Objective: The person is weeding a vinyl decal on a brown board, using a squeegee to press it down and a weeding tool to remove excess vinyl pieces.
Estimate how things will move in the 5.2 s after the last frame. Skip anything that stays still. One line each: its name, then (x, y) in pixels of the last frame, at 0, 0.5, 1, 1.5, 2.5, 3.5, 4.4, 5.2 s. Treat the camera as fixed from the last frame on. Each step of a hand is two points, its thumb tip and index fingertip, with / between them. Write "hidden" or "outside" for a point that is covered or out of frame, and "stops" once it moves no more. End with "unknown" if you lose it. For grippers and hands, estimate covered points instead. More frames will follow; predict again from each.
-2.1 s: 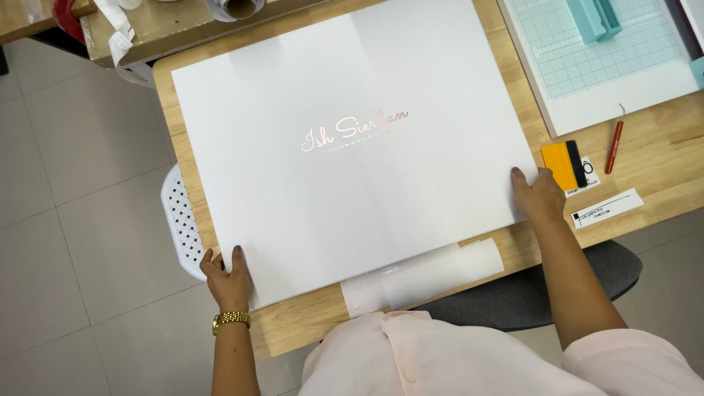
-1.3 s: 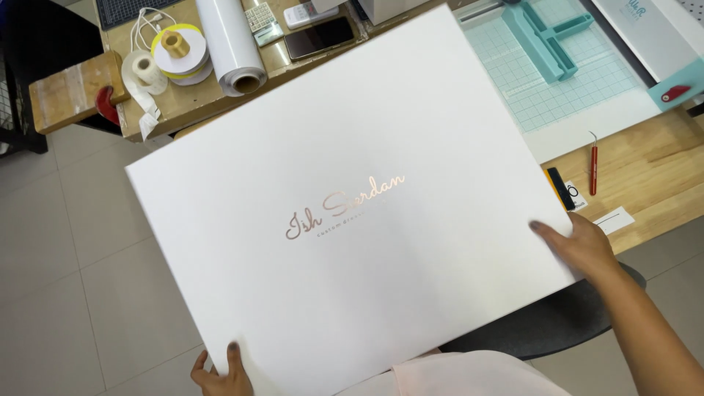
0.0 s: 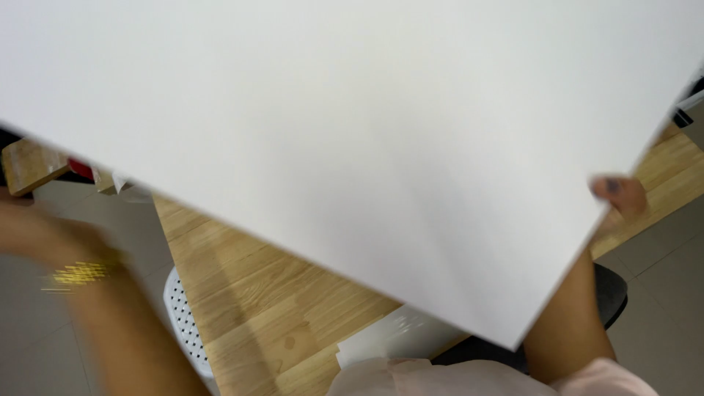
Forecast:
large white box with foil lettering: (385, 99) outside outside outside outside hidden hidden hidden
left hand: (24, 215)/(27, 184) (312, 261)/(284, 245) (312, 261)/(285, 249) (314, 263)/(285, 245) (361, 288)/(367, 288) outside outside outside
right hand: (597, 187)/(597, 191) outside outside outside (645, 391)/(624, 376) outside outside outside

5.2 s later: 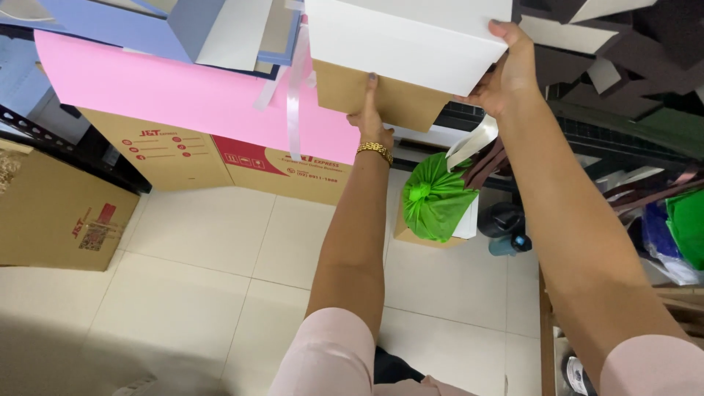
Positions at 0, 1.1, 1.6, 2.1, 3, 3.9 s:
brown kraft box lid: (385, 85) outside outside outside hidden outside
left hand: (375, 77)/(354, 108) outside outside outside outside unknown

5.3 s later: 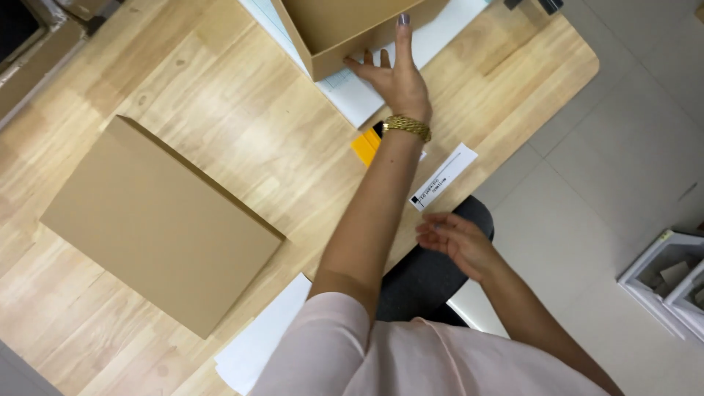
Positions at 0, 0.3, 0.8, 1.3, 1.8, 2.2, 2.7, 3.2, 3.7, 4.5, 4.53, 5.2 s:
brown kraft box lid: (162, 225) (162, 225) (153, 250) (157, 259) stops
deep brown kraft box base: (352, 27) (350, 43) stops
black lettering decal on clear transfer tape: (443, 176) (443, 176) (443, 176) (444, 177) (449, 162) (445, 164) (442, 171) (373, 247) (269, 323) (312, 295) (313, 294) (337, 300)
left hand: (408, 24)/(345, 59) (324, 156)/(296, 132) (232, 268)/(186, 257) (227, 291)/(193, 277) (240, 306)/(221, 296) (263, 302)/(248, 290) (276, 313)/(269, 301) (301, 330)/(300, 314) (292, 353)/(296, 341) (313, 329)/(306, 313) (314, 327)/(305, 310) (331, 319)/(320, 299)
right hand: (436, 225)/(425, 215) (462, 175)/(461, 162) (461, 172)/(509, 149) (452, 170)/(477, 141) (480, 143)/(480, 140) (482, 144)/(481, 135) (462, 163)/(465, 149) (392, 248)/(387, 246) (305, 364)/(296, 365) (344, 298)/(338, 295) (344, 302)/(338, 298) (347, 293)/(337, 294)

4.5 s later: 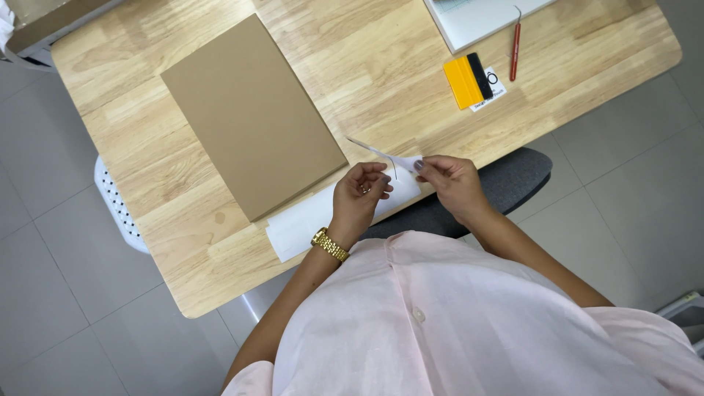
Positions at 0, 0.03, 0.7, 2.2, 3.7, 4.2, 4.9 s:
black lettering decal on clear transfer tape: (387, 160) (389, 158) (410, 167) (403, 150) (310, 88) (206, 112) (207, 88)
white backing paper strip: hidden hidden hidden (452, 126) (479, 123) stops
left hand: (384, 181)/(382, 167) (385, 180)/(381, 164) (408, 167)/(404, 146) (377, 166)/(377, 156) (269, 171)/(236, 135) (172, 135)/(187, 121) (178, 116)/(171, 113)
right hand: (416, 166)/(412, 163) (416, 168)/(411, 165) (420, 162)/(410, 163) (479, 112)/(478, 109) (345, 85)/(326, 92) (216, 76)/(204, 72) (226, 68)/(224, 55)

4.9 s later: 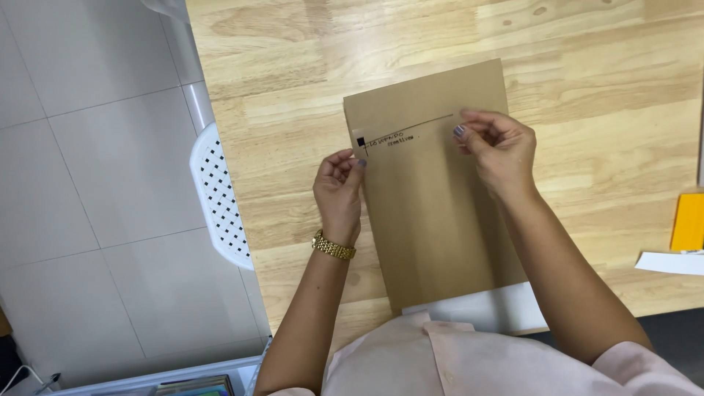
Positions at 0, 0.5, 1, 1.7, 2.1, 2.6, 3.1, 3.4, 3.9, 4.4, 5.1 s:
black lettering decal on clear transfer tape: (408, 134) (397, 101) (392, 103) (392, 101) (389, 99) stops
left hand: (362, 162)/(351, 151) (350, 122)/(335, 120) (347, 124)/(334, 123) (349, 123)/(335, 124) (345, 124)/(332, 123) (346, 125)/(332, 123) (346, 125)/(332, 123) (344, 126)/(331, 124) (346, 123)/(331, 123) (347, 120)/(329, 123) (350, 128)/(333, 120)
right hand: (459, 130)/(464, 113) (447, 92)/(450, 86) (441, 93)/(452, 78) (440, 95)/(454, 87) (437, 94)/(451, 88) (436, 94)/(452, 88) (436, 94)/(454, 88) (436, 94)/(454, 88) (435, 95)/(453, 88) (433, 94)/(453, 87) (441, 87)/(438, 81)

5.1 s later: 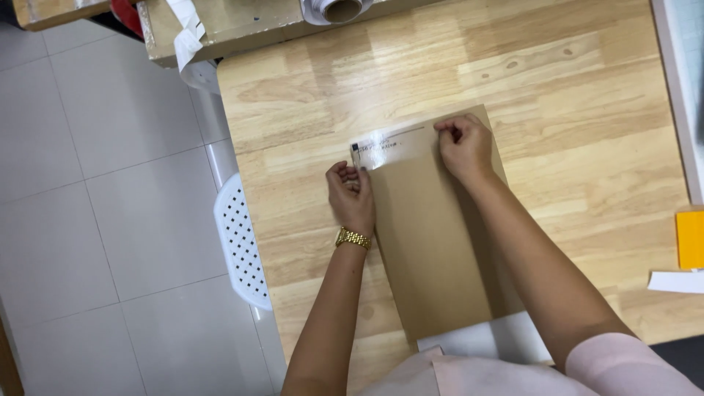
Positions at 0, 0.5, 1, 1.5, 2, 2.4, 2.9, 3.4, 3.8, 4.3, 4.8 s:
brown kraft box lid: (440, 225) (440, 225) (440, 215) (431, 240) (429, 246) stops
black lettering decal on clear transfer tape: (393, 143) (402, 152) (426, 123) (529, 197) (536, 229) stops
yellow squeegee with black edge: (691, 240) (691, 240) (691, 240) (691, 240) (691, 240) (697, 227) (555, 210) (563, 219) (566, 224) (557, 208) (556, 207)
left hand: (361, 171)/(345, 166) (382, 193)/(354, 176) (413, 183)/(367, 164) (480, 203)/(460, 152) (514, 253)/(504, 208) (530, 278)/(504, 218) (532, 281)/(502, 219) stops
right hand: (439, 132)/(436, 127) (431, 172)/(440, 140) (494, 224)/(512, 199) (456, 335)/(469, 295) (672, 245)/(680, 236) (694, 224)/outside (543, 223)/(567, 188) (549, 235)/(575, 198) (551, 242)/(574, 204) (544, 221)/(567, 182) (542, 220)/(566, 182)

